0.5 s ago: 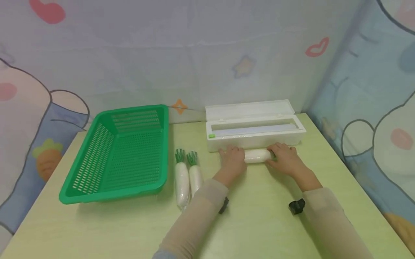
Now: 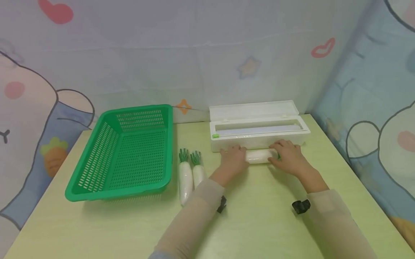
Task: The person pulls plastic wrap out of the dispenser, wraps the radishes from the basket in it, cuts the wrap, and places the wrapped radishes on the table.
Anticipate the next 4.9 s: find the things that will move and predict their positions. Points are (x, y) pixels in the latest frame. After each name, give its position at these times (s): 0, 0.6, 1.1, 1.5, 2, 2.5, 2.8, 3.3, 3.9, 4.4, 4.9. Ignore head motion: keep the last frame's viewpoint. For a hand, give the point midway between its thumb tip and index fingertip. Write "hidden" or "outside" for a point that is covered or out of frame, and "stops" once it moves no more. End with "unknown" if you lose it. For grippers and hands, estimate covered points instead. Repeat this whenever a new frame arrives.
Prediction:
green slide cutter: (215, 136) (215, 136) (217, 136) (229, 135) (305, 130) stops
clear plastic wrap sheet: (259, 153) (241, 154) (241, 154) (241, 154) (241, 154) (241, 154) (262, 146) (263, 149) (264, 154) (265, 161) (264, 160)
left hand: (241, 153) (217, 134) (216, 134) (216, 136) (217, 137) (218, 135) (222, 139) (220, 141) (223, 150) (222, 165) (225, 172)
right hand: (264, 151) (219, 134) (216, 136) (227, 134) (297, 129) (299, 129) (297, 130) (298, 133) (301, 142) (299, 160) (296, 159)

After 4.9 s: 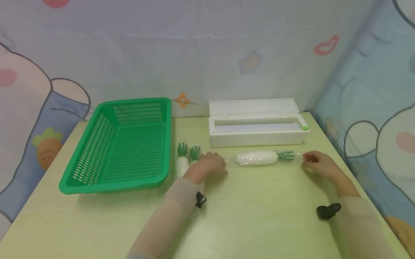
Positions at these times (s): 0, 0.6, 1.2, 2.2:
white radish with green leaves: (261, 158) (260, 157) (262, 157) (258, 172)
clear plastic wrap sheet: (263, 158) (262, 158) (264, 157) (245, 165)
left hand: (223, 169) (228, 155) (229, 157) (233, 126)
right hand: (295, 157) (289, 150) (287, 160) (251, 207)

